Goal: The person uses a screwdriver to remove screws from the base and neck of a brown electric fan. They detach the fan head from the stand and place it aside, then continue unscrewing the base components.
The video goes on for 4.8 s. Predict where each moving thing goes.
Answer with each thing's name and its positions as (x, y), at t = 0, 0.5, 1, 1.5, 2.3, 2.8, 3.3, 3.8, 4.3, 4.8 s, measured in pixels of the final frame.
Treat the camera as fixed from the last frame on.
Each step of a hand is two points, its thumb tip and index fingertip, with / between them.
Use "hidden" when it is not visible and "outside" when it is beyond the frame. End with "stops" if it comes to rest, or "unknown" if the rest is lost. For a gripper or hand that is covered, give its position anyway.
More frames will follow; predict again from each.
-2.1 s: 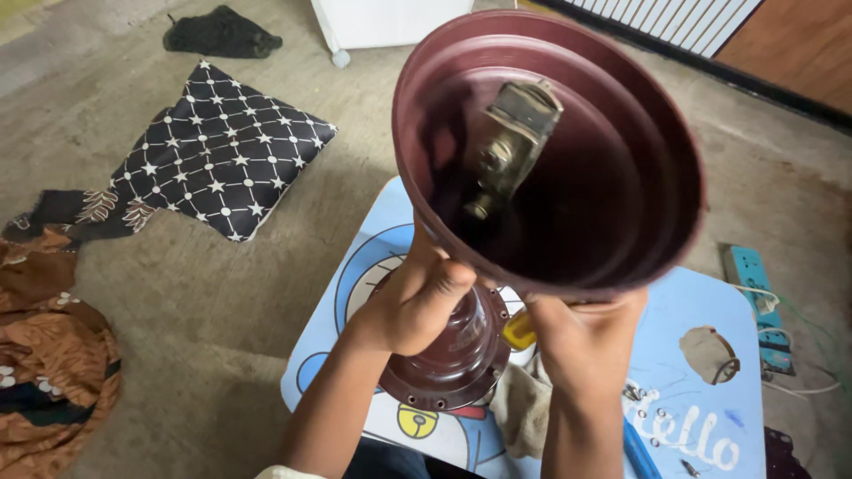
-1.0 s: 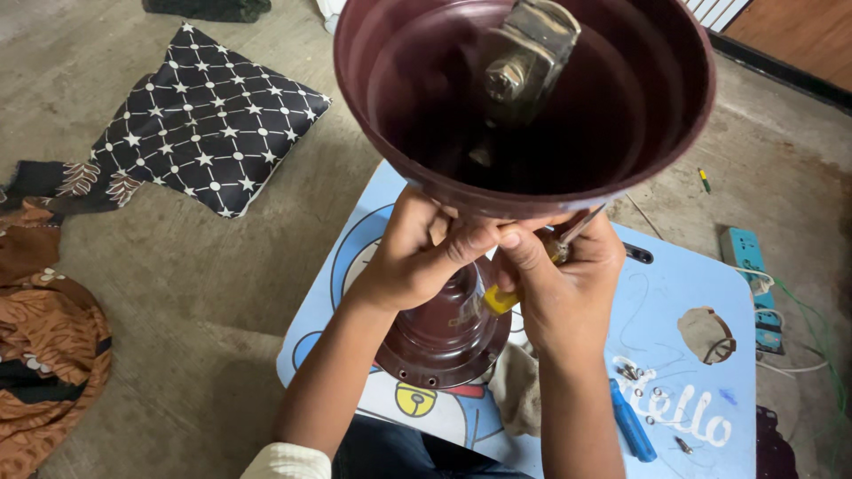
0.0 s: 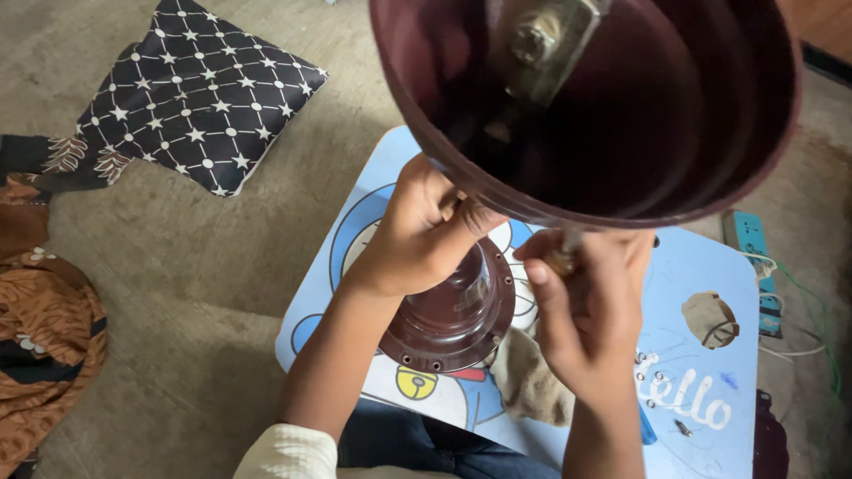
brown fan stand with cone-shaped covers: (526, 160) (532, 163) (526, 168) (524, 167) (518, 150) (504, 168) (472, 209) (467, 205) (466, 193) (484, 202)
yellow-handled screwdriver: (564, 258) (569, 279) (595, 317) (595, 275) (582, 264) (567, 266) (547, 296) (531, 321) (545, 299) (547, 285)
left hand: (509, 210)/(512, 209) (511, 210)/(515, 206) (510, 218)/(519, 211) (514, 217)/(520, 208) (510, 209)/(522, 178) (482, 249)/(477, 84) (475, 278)/(439, 137) (472, 278)/(470, 206) (477, 268)/(398, 156) (490, 278)/(403, 126)
right hand: (532, 263)/(556, 218) (528, 265)/(560, 237) (552, 277)/(567, 244) (595, 285)/(558, 226) (543, 286)/(571, 259) (527, 285)/(549, 271) (492, 290)/(487, 265) (507, 348)/(512, 279) (532, 301)/(549, 265) (546, 292)/(557, 258)

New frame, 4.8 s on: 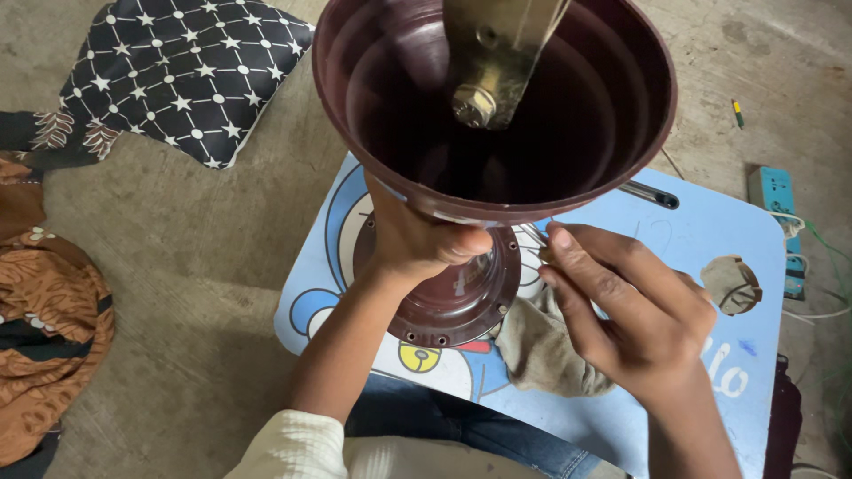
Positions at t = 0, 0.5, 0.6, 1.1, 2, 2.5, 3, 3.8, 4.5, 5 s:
brown fan stand with cone-shaped covers: (479, 166) (470, 159) (470, 160) (468, 169) (476, 183) (476, 186) (481, 181) (489, 195) (456, 205) (484, 182)
yellow-handled screwdriver: (550, 255) (546, 256) (545, 256) (553, 255) (554, 288) (540, 271) (548, 271) (554, 306) (552, 322) (533, 292)
left hand: (487, 251)/(388, 82) (478, 244)/(372, 89) (476, 246)/(373, 92) (485, 241)/(436, 139) (489, 251)/(422, 119) (489, 244)/(449, 147) (499, 241)/(388, 86) (468, 267)/(457, 163) (475, 247)/(456, 167) (475, 249)/(434, 117)
right hand: (549, 262)/(561, 226) (551, 268)/(560, 230) (550, 268)/(558, 230) (561, 265)/(560, 226) (538, 281)/(526, 270) (532, 278)/(541, 247) (525, 267)/(541, 231) (534, 281)/(525, 296) (537, 278)/(506, 302) (508, 306)/(527, 257)

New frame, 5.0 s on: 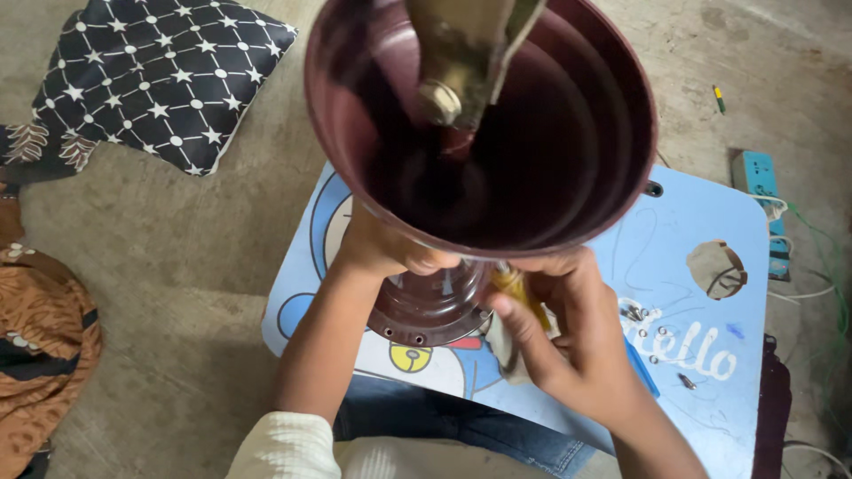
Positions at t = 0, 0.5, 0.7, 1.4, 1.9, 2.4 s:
brown fan stand with cone-shaped covers: (463, 180) (452, 185) (447, 181) (478, 198) stops
yellow-handled screwdriver: (516, 290) (514, 284) (508, 280) (538, 319) stops
left hand: (457, 248)/(409, 115) (448, 225)/(440, 166) (442, 222)/(435, 172) (454, 242)/(444, 156) (461, 257)/(440, 160) (470, 278)/(444, 175)
right hand: (493, 305)/(510, 256) (506, 291)/(518, 243) (505, 291)/(516, 244) (511, 302)/(529, 275) (515, 302)/(537, 275) (513, 297)/(536, 272)

